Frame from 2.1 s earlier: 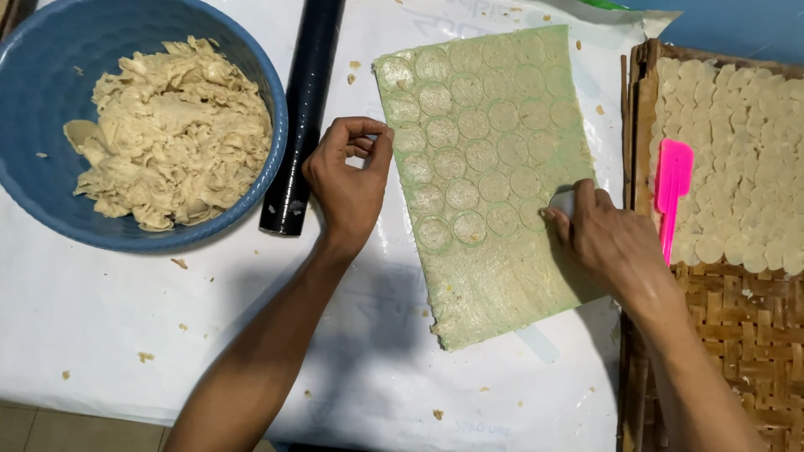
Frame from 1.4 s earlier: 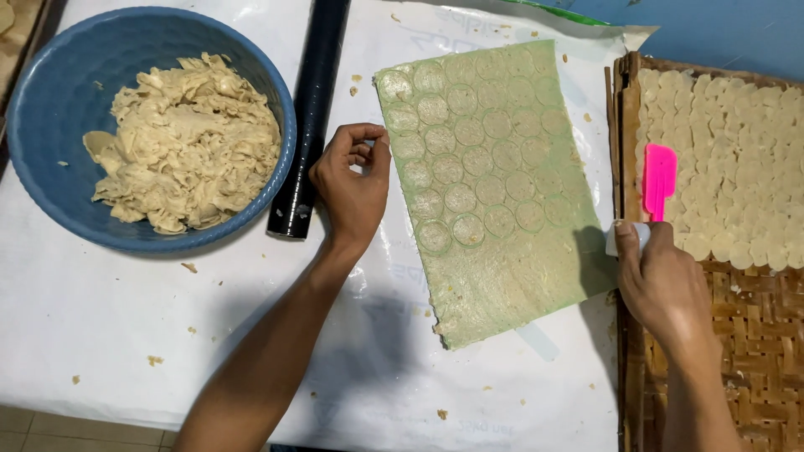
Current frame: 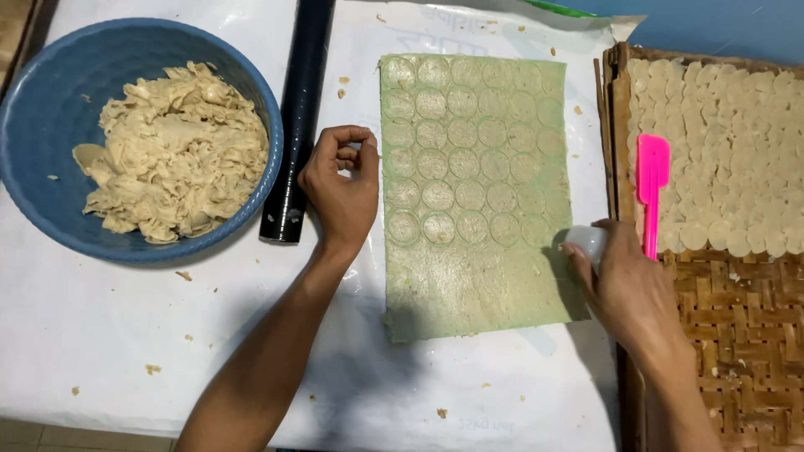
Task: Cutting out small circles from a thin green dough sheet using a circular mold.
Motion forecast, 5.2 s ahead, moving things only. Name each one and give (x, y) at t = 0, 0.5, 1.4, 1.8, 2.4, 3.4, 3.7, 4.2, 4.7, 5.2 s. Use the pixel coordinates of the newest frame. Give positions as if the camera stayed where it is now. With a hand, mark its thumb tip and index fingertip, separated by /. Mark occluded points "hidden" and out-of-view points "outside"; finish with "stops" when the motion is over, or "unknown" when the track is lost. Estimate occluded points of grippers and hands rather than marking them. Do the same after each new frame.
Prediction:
green sheet with thin stamped dough: (477, 197) (476, 195) (471, 196) (461, 182) (450, 182) (452, 183) (451, 181) (454, 185) stops
small white circular mold: (584, 244) (563, 233) (545, 351) (461, 297) (407, 257) (448, 261) (442, 255) (501, 246) (476, 248) (486, 248)
right hand: (572, 243)/(608, 231) (548, 239)/(577, 238) (542, 355)/(556, 341) (446, 314)/(480, 275) (392, 268)/(427, 247) (438, 277)/(456, 235) (428, 264)/(457, 243) (489, 251)/(519, 225) (460, 250)/(492, 240) (476, 253)/(495, 239)

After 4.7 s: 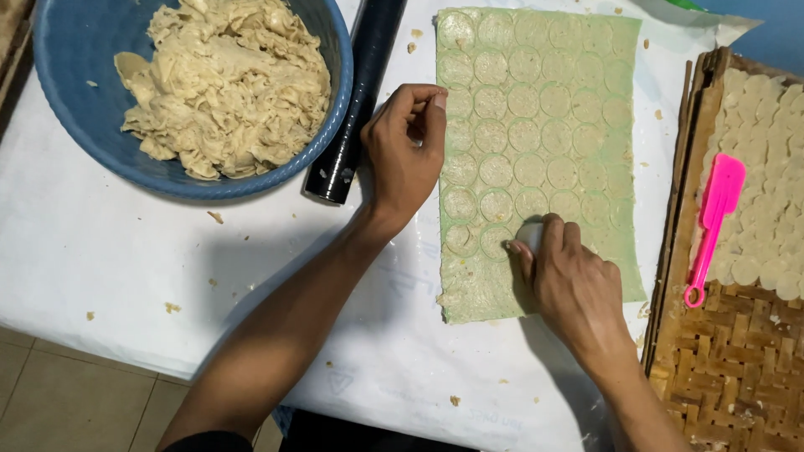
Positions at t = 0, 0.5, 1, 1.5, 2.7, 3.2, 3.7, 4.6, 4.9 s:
small white circular mold: (531, 236) (540, 238) (567, 245) (563, 234) (599, 242) (624, 248) (627, 245) (626, 281) (648, 288)
right hand: (515, 235)/(550, 231) (530, 242)/(549, 231) (555, 251)/(586, 229) (548, 233)/(578, 240) (595, 244)/(608, 241) (615, 251)/(640, 237) (622, 245)/(641, 256) (616, 286)/(646, 292) (637, 291)/(668, 282)

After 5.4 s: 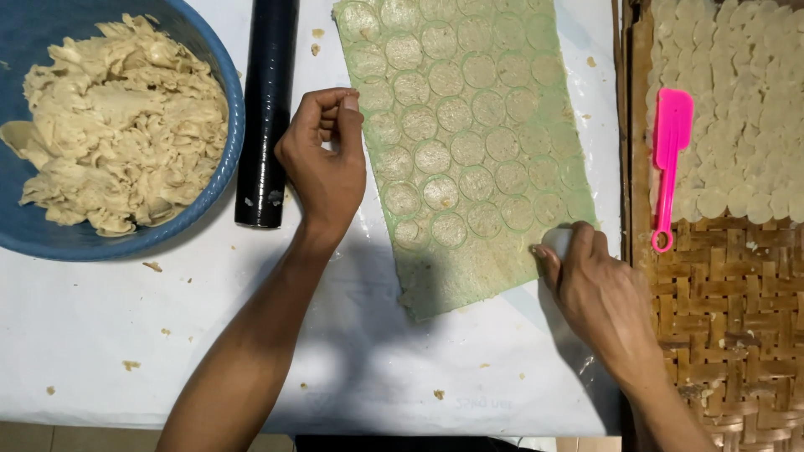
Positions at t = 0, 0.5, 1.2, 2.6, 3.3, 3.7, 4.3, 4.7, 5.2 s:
green sheet with thin stamped dough: (467, 136) (466, 137) (462, 139) (461, 143) (456, 148) (455, 148) (457, 147) (510, 148) (518, 141)
small white circular mold: (558, 242) (574, 241) (521, 255) (502, 266) (455, 273) (455, 279) (414, 274) (511, 275) (559, 358)
left hand: (351, 105)/(356, 100) (350, 107)/(355, 103) (351, 110)/(356, 105) (351, 115)/(356, 111) (352, 117)/(355, 114) (349, 116)/(353, 115) (353, 116)/(358, 111) (366, 97)/(370, 75) outside/(398, 30)
right hand: (543, 248)/(579, 251) (567, 249)/(587, 237) (508, 266)/(538, 238) (489, 277)/(518, 251) (444, 291)/(474, 253) (440, 295)/(476, 253) (400, 289)/(438, 256) (499, 286)/(537, 269) (556, 371)/(578, 331)

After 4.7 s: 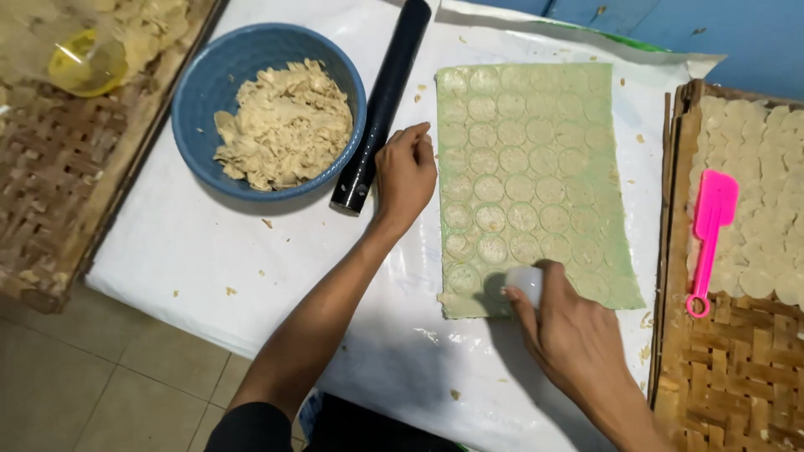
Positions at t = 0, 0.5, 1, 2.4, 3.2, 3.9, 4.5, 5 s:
green sheet with thin stamped dough: (530, 188) (544, 191) (487, 237) (482, 263) (474, 241) (472, 246) (468, 248) (464, 251)
small white circular mold: (524, 285) (566, 377) (624, 323) (592, 154) stops
pink spatula: (711, 226) (711, 226) (711, 226) (711, 226) (711, 226) (628, 180) (637, 170) (627, 120)
small cut dough circle: hidden hidden hidden (416, 298) (419, 277) (623, 239) (620, 220) (689, 229)
left hand: (423, 143)/(428, 129) (476, 81)/(452, 103) (395, 194)/(421, 186) (365, 272)/(405, 246) (377, 277)/(414, 254) (380, 280)/(410, 248) (378, 282)/(408, 252) (378, 283)/(402, 251)
right hand: (512, 291)/(546, 282) (565, 387)/(589, 358) (625, 333)/(646, 311) (420, 294)/(421, 276) (432, 286)/(432, 277) (628, 248)/(627, 249) (628, 216)/(633, 220) (702, 235)/(705, 226)

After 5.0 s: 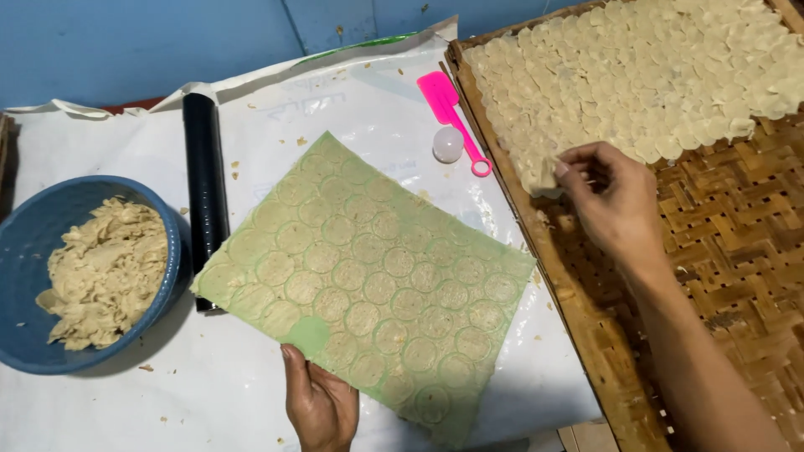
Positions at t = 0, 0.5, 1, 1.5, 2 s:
green sheet with thin stamped dough: (366, 284) (395, 289) (443, 302) (458, 294) (471, 270)
small cut dough circle: (546, 173) (543, 203) (541, 202) (545, 205) hidden
left hand: (289, 350)/(305, 309) (285, 347)/(310, 312) (336, 327)/(359, 301) (353, 287)/(375, 266) (357, 249)/(385, 232)
right hand: (559, 174)/(559, 164) (553, 202)/(556, 192) (555, 201)/(556, 193) (564, 204)/(560, 186) (428, 237)/(421, 223)

